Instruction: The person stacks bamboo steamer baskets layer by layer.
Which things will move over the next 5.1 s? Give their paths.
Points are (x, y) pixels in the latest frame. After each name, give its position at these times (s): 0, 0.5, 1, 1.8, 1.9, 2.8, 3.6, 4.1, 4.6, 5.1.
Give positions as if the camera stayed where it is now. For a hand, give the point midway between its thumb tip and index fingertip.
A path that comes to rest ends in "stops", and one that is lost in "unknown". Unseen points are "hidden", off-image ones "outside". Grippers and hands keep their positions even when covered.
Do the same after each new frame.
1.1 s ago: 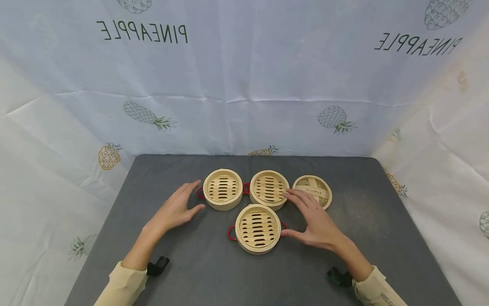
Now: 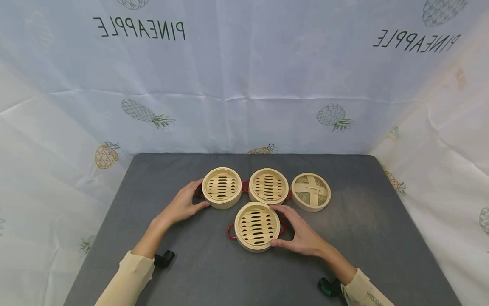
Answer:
bamboo steamer basket with red handles: (257, 227) (257, 227) (257, 227) (256, 227) (256, 227) (256, 224) (250, 212) (246, 206) (241, 200) (237, 195)
right hand: (270, 226) (266, 229) (263, 231) (259, 229) (260, 229) (261, 226) (255, 215) (251, 210) (247, 203) (243, 198)

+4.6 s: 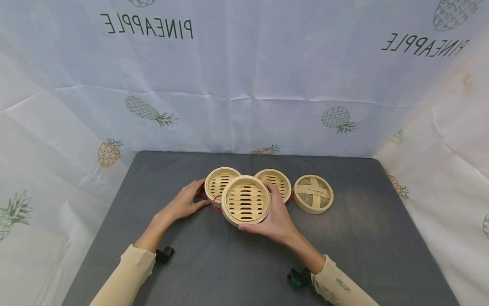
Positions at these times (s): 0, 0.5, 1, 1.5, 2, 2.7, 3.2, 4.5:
bamboo steamer basket with red handles: (245, 201) (241, 196) (238, 192) (235, 188) (231, 187) (228, 183) (226, 181) (224, 180)
right hand: (251, 204) (247, 199) (243, 195) (240, 191) (237, 188) (233, 185) (230, 182) (228, 180)

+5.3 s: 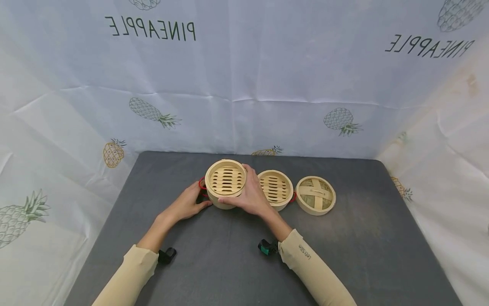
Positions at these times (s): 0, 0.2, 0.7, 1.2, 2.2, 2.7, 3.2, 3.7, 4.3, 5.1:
bamboo steamer basket with red handles: (274, 189) (274, 189) (274, 189) (274, 189) (274, 189) (274, 189) (273, 189) (273, 190) (274, 192) (274, 200)
right hand: (230, 181) (230, 181) (231, 181) (237, 181) (269, 184) (271, 185) (273, 188) (273, 189) (274, 192) (275, 199)

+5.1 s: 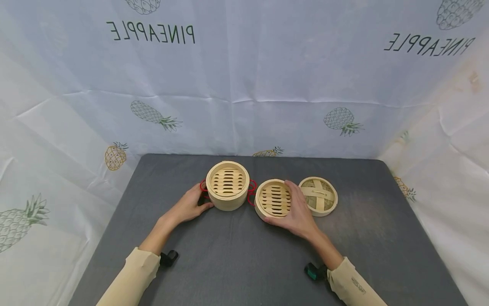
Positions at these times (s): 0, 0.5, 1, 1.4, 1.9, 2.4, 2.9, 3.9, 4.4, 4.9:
bamboo steamer basket with red handles: (275, 201) (275, 202) (275, 200) (274, 199) (269, 194) (265, 189) (261, 186) (251, 180) (247, 178) (244, 176)
right hand: (276, 200) (276, 201) (277, 201) (275, 199) (270, 195) (266, 191) (262, 187) (252, 180) (248, 178) (245, 176)

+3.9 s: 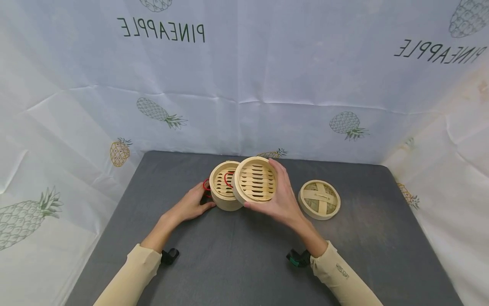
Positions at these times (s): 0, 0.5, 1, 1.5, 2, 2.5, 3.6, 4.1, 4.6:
bamboo steamer basket with red handles: (256, 181) (252, 179) (249, 177) (244, 175) (240, 174) (236, 174) (231, 174) stops
right hand: (257, 182) (253, 179) (250, 177) (244, 175) (241, 173) (237, 174) (231, 173) stops

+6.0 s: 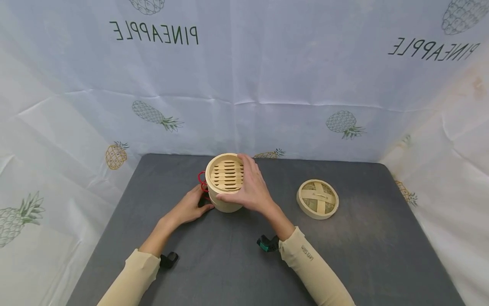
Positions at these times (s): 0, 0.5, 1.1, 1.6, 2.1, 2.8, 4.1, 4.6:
right hand: (227, 175) (226, 176) (228, 176) (238, 180) (249, 184) (270, 187) (320, 196) (321, 197)

